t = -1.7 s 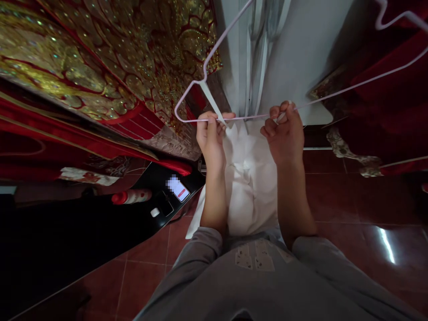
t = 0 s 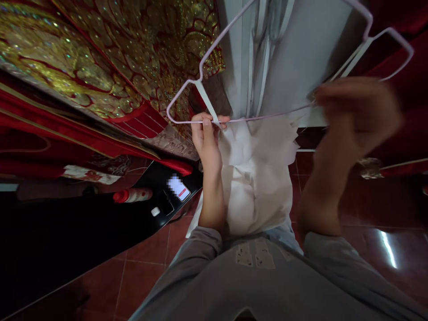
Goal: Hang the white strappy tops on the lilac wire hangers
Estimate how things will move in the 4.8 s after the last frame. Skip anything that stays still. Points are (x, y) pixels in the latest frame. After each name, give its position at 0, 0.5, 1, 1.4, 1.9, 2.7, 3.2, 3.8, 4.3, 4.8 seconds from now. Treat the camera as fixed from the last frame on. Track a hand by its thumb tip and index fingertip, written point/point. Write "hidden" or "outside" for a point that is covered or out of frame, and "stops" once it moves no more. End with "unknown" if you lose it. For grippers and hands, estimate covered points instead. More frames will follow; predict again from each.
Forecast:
lilac wire hanger: (284, 58) (284, 61) (304, 59) (280, 58) (270, 56) (278, 54) (289, 55) (291, 52) (293, 56) (274, 61)
white strappy top: (254, 177) (249, 178) (246, 177) (248, 179) (253, 176) (251, 177) (248, 176) (245, 177) (249, 174) (244, 175)
left hand: (204, 113)/(209, 123) (216, 123)/(219, 124) (155, 117)/(161, 105) (203, 112)/(220, 124) (193, 109)/(212, 126) (196, 110)/(215, 125) (189, 128)/(191, 122) (172, 125)/(162, 115) (177, 90)/(186, 107) (179, 77)/(200, 82)
right hand: (304, 109)/(298, 107) (254, 125)/(244, 121) (265, 130)/(256, 129) (257, 129)/(250, 128) (301, 106)/(309, 95) (282, 119)/(288, 102) (282, 115)/(278, 95) (282, 115)/(274, 97) (282, 114)/(274, 98) unknown

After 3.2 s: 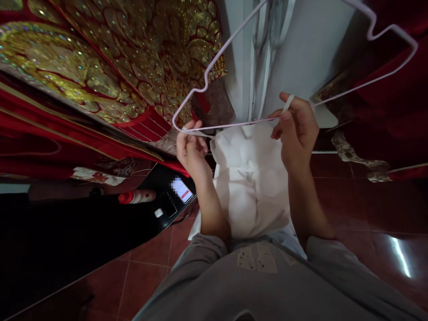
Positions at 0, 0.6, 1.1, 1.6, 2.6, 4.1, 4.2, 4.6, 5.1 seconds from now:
lilac wire hanger: (291, 59) (293, 57) (294, 60) (275, 66) (286, 60) (270, 66) (272, 64) (273, 67) (275, 61)
left hand: (192, 132)/(194, 126) (176, 129)/(166, 119) (181, 95)/(189, 111) (182, 83)/(202, 87) (207, 117)/(204, 119) (196, 111)/(192, 121) (198, 112)/(194, 121) (219, 128)/(213, 121) (176, 107)/(192, 96)

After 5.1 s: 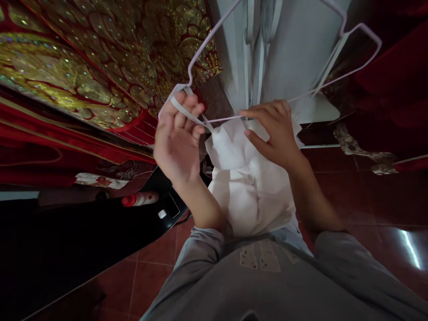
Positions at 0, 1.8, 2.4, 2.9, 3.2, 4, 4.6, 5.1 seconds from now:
lilac wire hanger: (267, 55) (265, 57) (270, 59) (291, 53) (285, 49) (287, 54) (280, 57) (281, 58)
white strappy top: (250, 178) (254, 176) (251, 181) (246, 179) (245, 179) (247, 169) (242, 168) (248, 178)
left hand: (166, 109)/(183, 97) (199, 120)/(213, 129) (206, 119)/(220, 129) (168, 135)/(166, 127) (191, 119)/(182, 107) unknown

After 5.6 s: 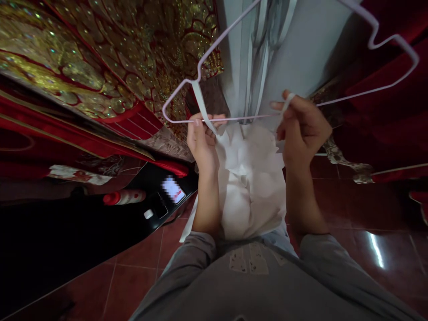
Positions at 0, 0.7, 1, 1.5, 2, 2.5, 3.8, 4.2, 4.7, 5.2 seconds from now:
lilac wire hanger: (282, 61) (272, 63) (273, 63) (271, 62) (274, 70) (277, 66) (270, 73) (272, 73) (264, 77) (262, 76)
white strappy top: (249, 180) (251, 180) (251, 179) (249, 181) (251, 184) (243, 181) (252, 189) (257, 192) (257, 192) (258, 188)
left hand: (192, 113)/(209, 119) (182, 106)/(195, 116) (183, 107)/(198, 117) (188, 111)/(200, 117) (218, 141)/(208, 130) (184, 129)/(202, 110) (205, 126)/(209, 136) (199, 120)/(208, 133) (199, 121)/(205, 132) (194, 112)/(201, 127)
right hand: (287, 113)/(285, 96) (333, 83)/(355, 63) (334, 73)/(376, 38) (254, 136)/(248, 121) (256, 134)/(246, 129) (261, 128)/(252, 128) (293, 134)/(303, 123) (307, 122)/(310, 122) (313, 120)/(302, 129) (396, 81)/outside

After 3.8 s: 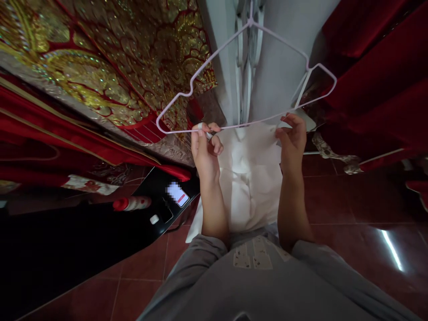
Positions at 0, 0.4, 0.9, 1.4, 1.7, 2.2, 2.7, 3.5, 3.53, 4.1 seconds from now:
lilac wire hanger: (249, 85) (251, 85) (245, 88) (245, 87) (249, 84) (251, 84) (255, 86) (258, 85) (257, 86) (254, 87)
white strappy top: (247, 178) (251, 180) (252, 181) (252, 176) (250, 175) (240, 177) (241, 183) (240, 186) (240, 186) (240, 182)
left hand: (204, 127)/(208, 135) (199, 123)/(206, 133) (200, 123)/(205, 133) (195, 117)/(201, 129) (201, 120)/(205, 131) (193, 128)/(201, 128) (169, 127)/(170, 129) (202, 112)/(194, 102) (204, 110)/(195, 103) (189, 124)/(194, 126)
right hand: (277, 130)/(285, 121) (285, 118)/(289, 119) (291, 117)/(286, 126) (342, 83)/(368, 44) (310, 114)/(320, 93) (262, 115)/(260, 107) (265, 117)/(263, 109) (269, 116)/(265, 105) (268, 116)/(265, 105) (261, 118)/(259, 108)

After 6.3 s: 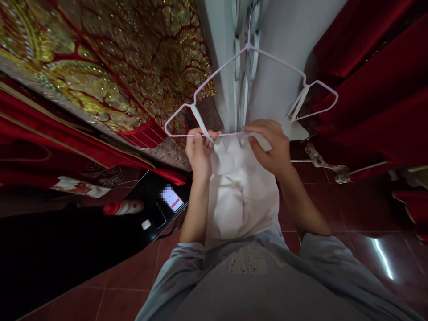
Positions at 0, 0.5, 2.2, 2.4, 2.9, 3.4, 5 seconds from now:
lilac wire hanger: (250, 96) (253, 99) (244, 97) (243, 96) (246, 100) (251, 98) (259, 97)
left hand: (197, 131)/(203, 136) (205, 140)/(212, 142) (206, 128)/(216, 141) (206, 127)/(215, 141) (209, 128)/(217, 141) (214, 129)/(222, 142) (199, 118)/(188, 124)
right hand: (252, 138)/(242, 134) (246, 136)/(237, 134) (270, 132)/(270, 132) (267, 142)/(270, 138) (322, 101)/(330, 75) (270, 136)/(265, 128) (259, 134)/(258, 124)

